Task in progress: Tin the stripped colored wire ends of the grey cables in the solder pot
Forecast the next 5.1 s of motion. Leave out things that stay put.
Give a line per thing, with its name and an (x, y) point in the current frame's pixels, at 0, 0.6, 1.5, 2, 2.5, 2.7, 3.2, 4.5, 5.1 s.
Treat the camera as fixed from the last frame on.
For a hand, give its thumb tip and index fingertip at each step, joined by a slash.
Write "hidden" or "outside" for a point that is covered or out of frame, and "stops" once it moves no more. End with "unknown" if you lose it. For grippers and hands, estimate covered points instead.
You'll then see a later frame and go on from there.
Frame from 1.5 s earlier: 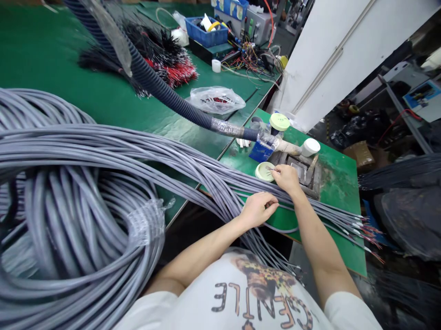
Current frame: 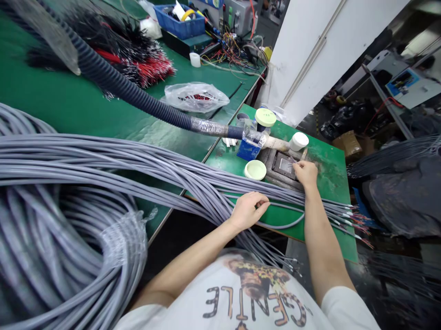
grey cable with stripped colored wire ends: (287, 226) (286, 248) (286, 252) (288, 253) (294, 253) (293, 250) (292, 253) (320, 252) (298, 219)
left hand: (268, 203)/(268, 205) (286, 197)/(284, 189) (290, 214)/(292, 204) (293, 217)/(292, 215) (293, 219)/(292, 217) (287, 216)/(287, 215) (285, 213)/(284, 212) (275, 208)/(277, 206) (267, 201)/(270, 200)
right hand: (296, 165)/(294, 166) (290, 191)/(288, 196) (288, 204)/(290, 190) (288, 199)/(293, 200) (304, 198)/(305, 207) (324, 198)/(321, 203) (291, 200)/(288, 202) (307, 185)/(295, 181) (280, 154)/(274, 157)

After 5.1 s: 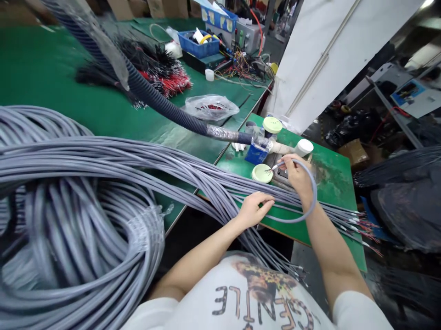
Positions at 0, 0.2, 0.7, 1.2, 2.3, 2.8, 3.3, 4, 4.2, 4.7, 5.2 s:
grey cable with stripped colored wire ends: (303, 218) (299, 215) (296, 213) (306, 212) (317, 218) (299, 248) (302, 254) (303, 264) (303, 264) (313, 259) (312, 248)
left hand: (273, 202)/(276, 201) (274, 203)/(277, 202) (274, 202)/(277, 202) (274, 202)/(277, 202) (275, 203)/(277, 203) (293, 221)/(295, 226) (297, 225)/(291, 237) (288, 205)/(284, 204) (289, 204)/(284, 204) (287, 206)/(281, 207) (278, 194)/(273, 196)
right hand: (287, 157)/(281, 160) (278, 156)/(274, 160) (270, 157)/(267, 161) (303, 155)/(297, 158) (315, 167)/(308, 166) (294, 252)/(288, 245) (303, 245)/(297, 236) (287, 230)/(283, 240) (286, 230)/(282, 240) (290, 218)/(287, 210) (279, 191)/(278, 194)

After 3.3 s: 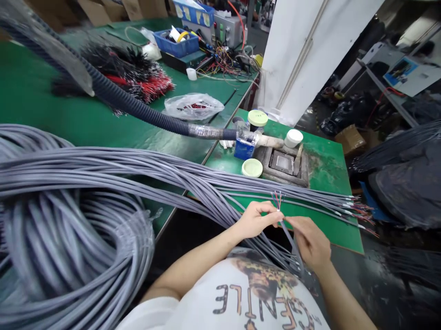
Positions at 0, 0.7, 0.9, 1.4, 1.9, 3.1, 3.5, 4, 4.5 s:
grey cable with stripped colored wire ends: (291, 242) (292, 252) (292, 252) (300, 247) (299, 236) (294, 226) (294, 222) (308, 216) (307, 215)
left hand: (284, 215)/(281, 227) (275, 196)/(272, 196) (276, 195)/(272, 196) (274, 197)/(268, 199) (263, 185)/(260, 188) (254, 184)/(257, 184) stops
right hand: (294, 234)/(286, 225) (276, 220)/(273, 231) (276, 221)/(273, 231) (277, 208)/(274, 201) (265, 183)/(265, 186) (257, 166)/(256, 164) (256, 165)/(254, 164) (287, 161)/(290, 159) (286, 163)/(289, 160)

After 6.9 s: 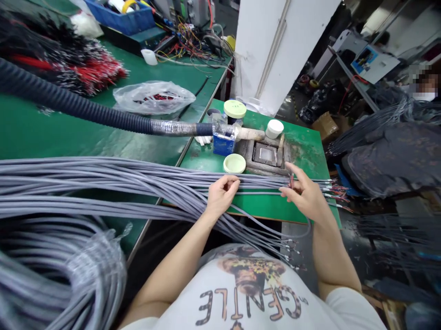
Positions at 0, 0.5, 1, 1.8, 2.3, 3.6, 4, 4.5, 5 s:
grey cable with stripped colored wire ends: (298, 236) (291, 244) (292, 220) hidden hidden hidden hidden hidden hidden
grey cable with stripped colored wire ends: hidden hidden hidden (283, 221) (280, 216) (286, 244) (279, 237) (271, 224) (268, 217)
left hand: (238, 182)/(238, 182) (266, 197)/(268, 194) (282, 220)/(280, 220) (278, 211)/(274, 214) (264, 200)/(262, 198) (273, 202)/(269, 203) (262, 192)/(261, 195) (248, 189)/(251, 189) (249, 188)/(252, 189)
right hand: (283, 188)/(286, 164) (342, 247)/(349, 243) (316, 222)/(302, 217) (277, 225)/(273, 224) (278, 219)/(272, 222) (275, 205)/(271, 195) (265, 191)/(260, 191) (244, 159)/(246, 165) (238, 160)/(240, 164)

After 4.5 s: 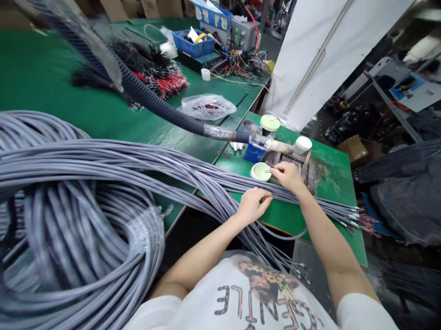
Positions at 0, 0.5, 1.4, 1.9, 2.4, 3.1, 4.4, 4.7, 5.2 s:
grey cable with stripped colored wire ends: (289, 238) (286, 231) (299, 231) (298, 230) (288, 229) (296, 231) (294, 245) (298, 252) (304, 241)
left hand: (272, 198)/(274, 198) (273, 198)/(274, 199) (272, 198)/(274, 199) (273, 198)/(274, 199) (273, 198)/(273, 199) (273, 198)/(274, 199) (286, 185)/(285, 183) (294, 196)/(294, 192) (292, 207)/(296, 208)
right hand: (272, 169)/(272, 175) (264, 169)/(265, 173) (299, 168)/(299, 172) (298, 167)/(299, 173) (270, 167)/(271, 172) (299, 166)/(300, 172) (292, 187)/(288, 192) (301, 198)/(298, 180) (296, 202)/(293, 198)

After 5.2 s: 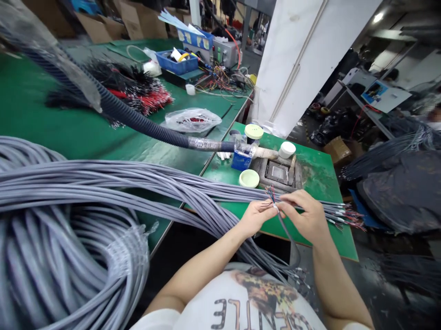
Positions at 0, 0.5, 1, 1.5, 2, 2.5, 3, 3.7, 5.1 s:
grey cable with stripped colored wire ends: (291, 242) (288, 243) (289, 241) (282, 240) (301, 241) (280, 217) (278, 214) (286, 203) (291, 248)
left hand: (278, 210)/(283, 210) (275, 214)/(278, 216) (271, 210)/(275, 212) (260, 199)/(266, 200) (247, 190)/(249, 189) (236, 183)/(239, 185) (237, 183)/(240, 186) (237, 184)/(240, 186) (278, 216)/(284, 225)
right hand: (281, 204)/(278, 201) (287, 181)/(286, 189) (270, 196)/(270, 205) (276, 210)/(268, 203) (277, 175)/(271, 172) (255, 159)/(255, 164) (254, 159)/(255, 164) (289, 154)/(288, 159) (284, 246)/(279, 240)

